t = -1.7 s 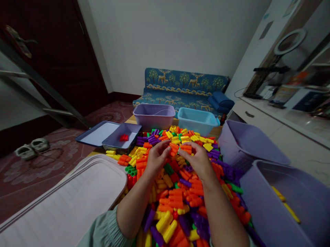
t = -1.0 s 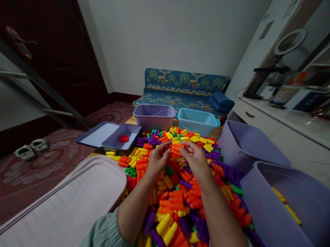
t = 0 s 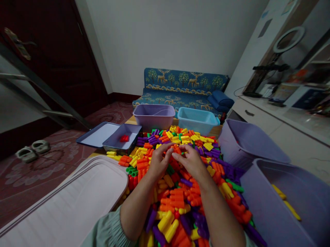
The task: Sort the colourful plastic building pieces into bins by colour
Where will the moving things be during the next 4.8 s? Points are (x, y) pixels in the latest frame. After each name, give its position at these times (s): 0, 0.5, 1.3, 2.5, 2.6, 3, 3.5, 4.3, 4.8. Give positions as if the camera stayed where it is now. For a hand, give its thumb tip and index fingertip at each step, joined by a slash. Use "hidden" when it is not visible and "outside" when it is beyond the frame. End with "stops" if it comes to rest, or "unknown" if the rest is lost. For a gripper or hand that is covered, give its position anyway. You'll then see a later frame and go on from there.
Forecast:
bunch of orange building pieces: (176, 150) (177, 153) (178, 150) (244, 136) (247, 135) (246, 140) (245, 146) stops
left hand: (173, 149)/(176, 144) (174, 149)/(178, 147) (174, 149)/(175, 144) (175, 153)/(178, 149) (174, 154)/(178, 150) (175, 154)/(179, 153) (169, 164)/(175, 161) (164, 148)/(156, 135) (163, 152)/(164, 149)
right hand: (173, 153)/(175, 148) (171, 155)/(172, 153) (174, 153)/(176, 153) (241, 133)/(240, 136) (245, 134)/(245, 135) (230, 132)/(232, 130) (193, 174)/(186, 164) (181, 161)/(184, 163) (178, 163)/(182, 165)

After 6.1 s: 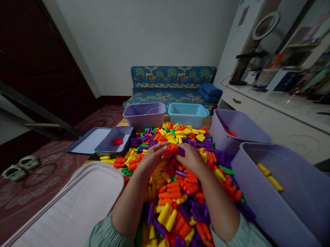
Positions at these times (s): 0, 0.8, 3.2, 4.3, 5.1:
left hand: (169, 147)/(170, 143) (166, 142)/(169, 137) (208, 149)/(215, 141) (157, 147)/(162, 146) (161, 154)/(164, 155)
right hand: (178, 154)/(175, 146) (177, 152)/(166, 142) (211, 118)/(210, 118) (174, 158)/(164, 146) (139, 236)/(149, 206)

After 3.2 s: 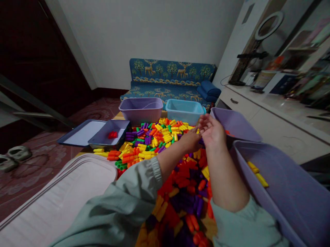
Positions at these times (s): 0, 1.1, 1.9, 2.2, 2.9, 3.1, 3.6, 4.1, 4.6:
orange building piece: hidden (158, 143) hidden hidden (161, 152) (161, 151) hidden hidden hidden
bunch of purple building pieces: hidden hidden hidden hidden (177, 153) (174, 150) (170, 147) (177, 143) (180, 152)
left hand: (203, 146)/(210, 138) (152, 142)/(157, 142) (156, 149)/(159, 150) (156, 148)/(159, 148) (160, 157)/(165, 146) (161, 156)/(166, 147) (162, 156)/(165, 147) (161, 143)/(158, 141) (164, 145)/(162, 145)
right hand: (208, 116)/(207, 116) (168, 153)/(160, 141) (129, 226)/(141, 198) (149, 187)/(147, 182) (177, 155)/(176, 145) (173, 153)/(173, 148) (167, 150)/(167, 150) (172, 144)/(175, 146) (181, 155)/(178, 148)

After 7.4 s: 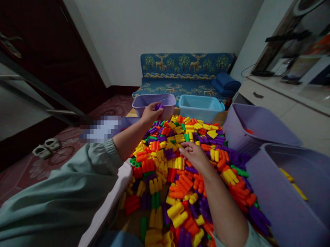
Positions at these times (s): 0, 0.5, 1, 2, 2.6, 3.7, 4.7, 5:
bunch of yellow building pieces: hidden hidden hidden (179, 149) (183, 140) (182, 146) (306, 161) hidden
right hand: (179, 149)/(180, 146) (179, 149)/(180, 146) (180, 149)/(180, 147) (182, 154)/(178, 142) (188, 141)/(188, 138) (178, 149)/(177, 138) outside/(302, 152) unknown

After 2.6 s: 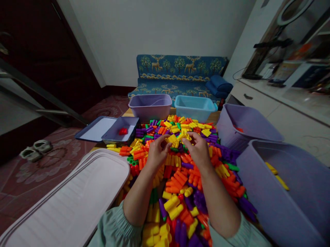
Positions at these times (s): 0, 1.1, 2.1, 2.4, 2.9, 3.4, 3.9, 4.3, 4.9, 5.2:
bunch of yellow building pieces: (179, 138) (178, 144) (285, 153) hidden hidden hidden hidden hidden hidden hidden
bunch of purple building pieces: hidden hidden hidden hidden (160, 151) (173, 141) (172, 142) (171, 143) (171, 144) (164, 143)
left hand: (171, 144)/(171, 137) (172, 144)/(173, 132) (179, 155)/(183, 147) (167, 148)/(169, 142) (160, 158)/(162, 143) (171, 148)/(177, 135) (154, 146)/(150, 139) (161, 152)/(159, 143) (178, 145)/(172, 132) (174, 143)/(172, 138)
right hand: (184, 138)/(183, 136) (174, 147)/(173, 136) (316, 156)/(282, 145) unknown

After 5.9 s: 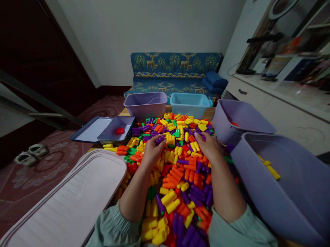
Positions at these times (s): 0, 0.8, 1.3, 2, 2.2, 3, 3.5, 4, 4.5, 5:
bunch of purple building pieces: (160, 140) (155, 139) (165, 144) (158, 142) (168, 143) (171, 137) (167, 142) (166, 142) (156, 137) (163, 138)
left hand: (168, 140)/(166, 135) (162, 139)/(161, 133) (164, 145)/(171, 137) (163, 141)/(163, 141) (169, 146)/(171, 140) (162, 138)/(161, 137) (165, 136)/(166, 130) (174, 145)/(169, 140) (164, 137)/(162, 135) (167, 134)/(165, 135)
right hand: (197, 133)/(202, 133) (190, 140)/(186, 132) (181, 145)/(180, 140) (176, 146)/(175, 139) (175, 144)/(174, 142) (176, 134)/(177, 131) (171, 137)/(172, 135) (171, 136)/(173, 137) (177, 139)/(178, 135) (166, 143)/(168, 142)

